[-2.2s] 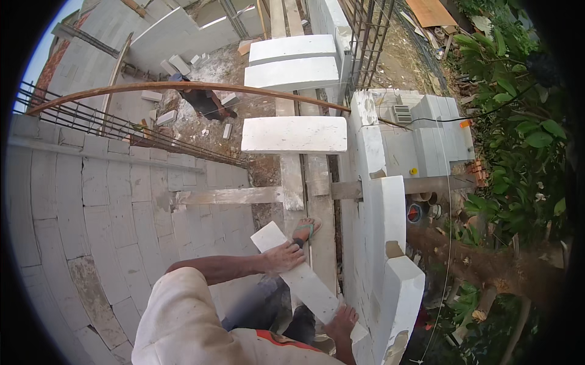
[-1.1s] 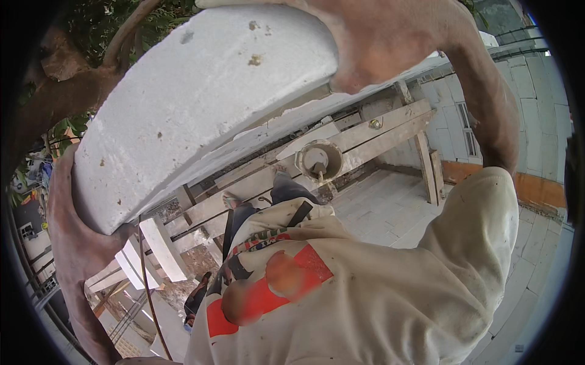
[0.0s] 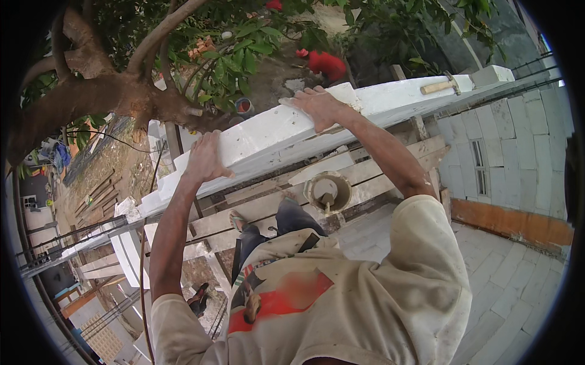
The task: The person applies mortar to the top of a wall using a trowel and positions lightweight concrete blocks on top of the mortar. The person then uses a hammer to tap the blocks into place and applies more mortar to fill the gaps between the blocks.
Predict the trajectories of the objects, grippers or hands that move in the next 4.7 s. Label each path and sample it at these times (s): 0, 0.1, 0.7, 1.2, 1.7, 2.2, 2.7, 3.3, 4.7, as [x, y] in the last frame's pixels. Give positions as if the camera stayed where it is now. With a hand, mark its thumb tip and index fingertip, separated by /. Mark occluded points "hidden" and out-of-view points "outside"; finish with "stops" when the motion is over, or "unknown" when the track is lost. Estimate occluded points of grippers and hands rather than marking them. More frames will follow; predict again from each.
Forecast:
white lightweight concrete block: [265, 132] [265, 134] [269, 135] [256, 140] [255, 125] [250, 134] [248, 138] [253, 141] [259, 136]
left hand: [229, 176]/[218, 132] [229, 175]/[217, 133] [230, 177]/[221, 132] [233, 172]/[200, 145] [208, 291]/[202, 299] [221, 281]/[213, 281] [217, 204]/[196, 192] [221, 178]/[202, 154] [183, 168]/[187, 170]
right hand: [320, 132]/[284, 101] [319, 134]/[282, 103] [318, 139]/[287, 109] [323, 135]/[288, 99] [322, 118]/[290, 95] [320, 125]/[290, 98] [309, 180]/[293, 156] [324, 122]/[300, 96] [305, 125]/[290, 103]

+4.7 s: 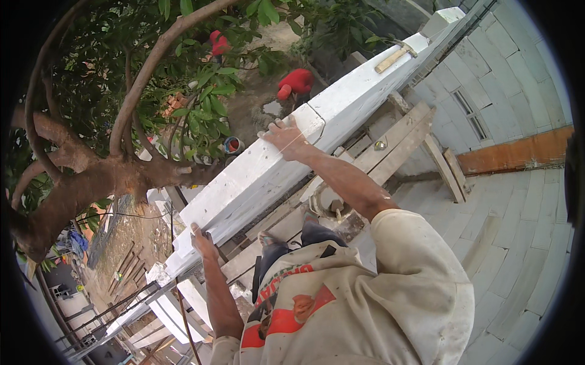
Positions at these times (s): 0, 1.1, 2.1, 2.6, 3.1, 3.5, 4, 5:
claw hammer with wooden handle: [394, 57] [394, 57] [400, 136] [378, 223] [351, 229] [326, 213] [162, 191] [177, 234]
left hand: [191, 225]/[196, 226] [247, 290]/[247, 289] [226, 239]/[213, 234] [226, 220]/[213, 209] [224, 219]/[212, 208] [223, 218]/[205, 207] [242, 226]/[236, 223] [253, 175]/[246, 181]
right hand: [283, 150]/[262, 135] [378, 124]/[382, 136] [391, 141]/[392, 148] [379, 233]/[384, 237] [357, 242]/[365, 245] [340, 228]/[348, 230] [179, 179]/[168, 168] [179, 223]/[180, 221]

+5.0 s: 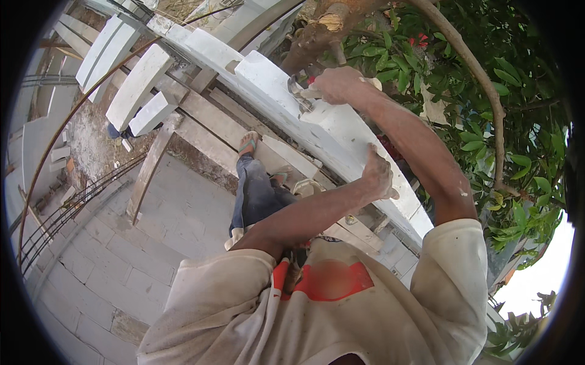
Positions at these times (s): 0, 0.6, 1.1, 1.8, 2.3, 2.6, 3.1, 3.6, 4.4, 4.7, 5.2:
claw hammer with wooden handle: [315, 93] [446, 253] [398, 258] [402, 240] [402, 235] [367, 236] [312, 174] [252, 80] hidden hidden hidden
mortar bucket: [308, 190] [308, 190] [308, 190] [308, 190] [308, 190] [308, 190] [308, 190] [308, 190] [308, 190] [310, 196] [350, 220]
mortar trowel: [299, 201] [299, 201] [299, 201] [299, 201] [299, 201] [299, 201] [299, 201] [299, 201] [299, 203] [296, 195] [314, 210]
left hand: [396, 195]/[378, 173] [378, 162]/[391, 148] [384, 179]/[390, 157] [385, 181]/[388, 159] [385, 182]/[388, 158] [416, 184]/[417, 170] [298, 153]/[300, 154] [259, 89]/[268, 78] [279, 180]/[273, 173] [298, 174]/[292, 174] [342, 203]/[332, 200]
right hand: [324, 90]/[319, 86] [409, 249]/[420, 239] [381, 247]/[378, 240] [376, 232]/[379, 232] [376, 232]/[380, 231] [344, 237]/[351, 232] [295, 189]/[305, 170] [279, 226]/[286, 222] [297, 206]/[297, 208] [295, 200]/[294, 201] [314, 227]/[313, 225]

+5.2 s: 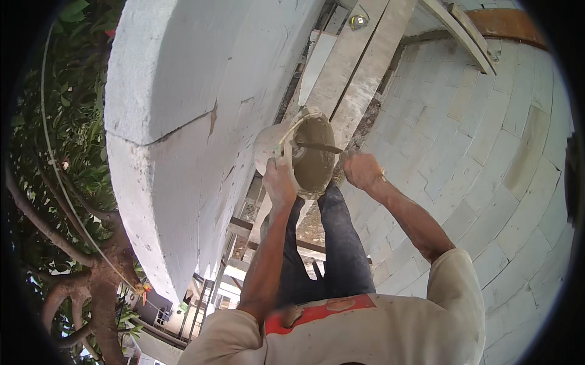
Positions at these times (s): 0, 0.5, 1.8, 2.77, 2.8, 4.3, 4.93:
mortar bucket: [300, 153] [307, 235] outside hidden hidden hidden outside
mortar trowel: [327, 149] [331, 205] hidden hidden hidden hidden hidden
left hand: [281, 156]/[285, 163] [240, 180]/[264, 180] [289, 15]/[303, 10] outside outside outside outside
right hand: [348, 165]/[348, 159] [355, 234]/[351, 221] unknown

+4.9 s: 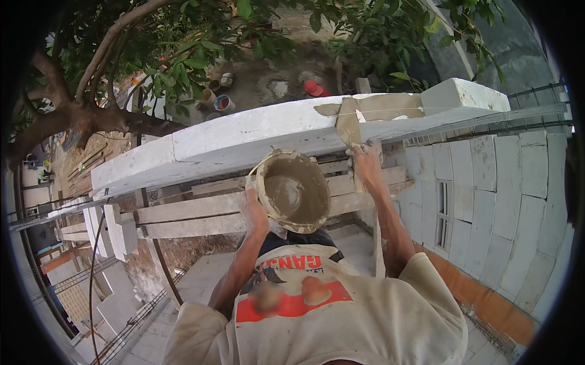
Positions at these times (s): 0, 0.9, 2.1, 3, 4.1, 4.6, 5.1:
mortar bucket: [292, 192] [250, 204] [220, 206] [202, 208] [176, 208] stops
mortar trowel: [349, 128] [279, 197] [263, 145] [226, 181] [208, 154] [174, 173] [182, 162]
left hand: [247, 185]/[258, 184] [221, 189]/[231, 196] [183, 209]/[195, 206] [171, 196]/[183, 197] [145, 213]/[155, 212] stops
right hand: [352, 146]/[349, 157] [296, 215]/[298, 210] [266, 164]/[269, 170] [238, 207]/[247, 201] [213, 167]/[214, 156] [182, 188]/[184, 195] [188, 173]/[190, 182]

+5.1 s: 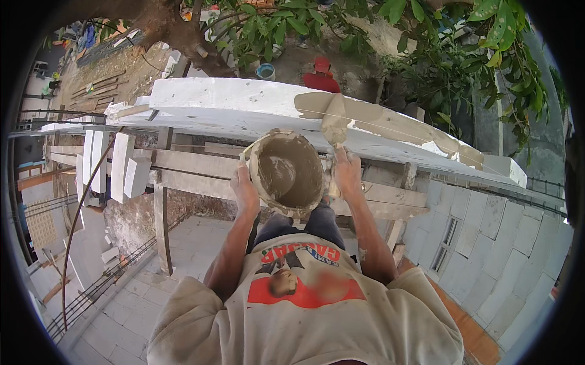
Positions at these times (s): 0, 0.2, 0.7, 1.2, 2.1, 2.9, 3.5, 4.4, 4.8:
mortar bucket: [286, 172] [278, 173] [256, 174] [252, 170] [245, 183] [287, 184] [384, 185] [427, 196] [408, 201]
mortar trowel: [335, 128] [290, 136] [282, 190] [263, 146] [284, 114] [304, 177] [370, 198] [487, 173] [497, 185]
left hand: [242, 166]/[252, 168] [236, 163]/[247, 166] [220, 161]/[232, 165] [202, 178]/[214, 173] [202, 191]/[215, 187] [259, 171]/[265, 176] [359, 157]/[362, 165] [416, 169]/[413, 175] [402, 175]/[399, 181]
right hand: [342, 143]/[332, 151] [301, 161]/[303, 166] [297, 200]/[296, 192] [300, 159]/[300, 156] [283, 132]/[287, 135] [318, 193]/[317, 188] [385, 220]/[388, 214] [488, 187]/[485, 192] [497, 206]/[494, 208]

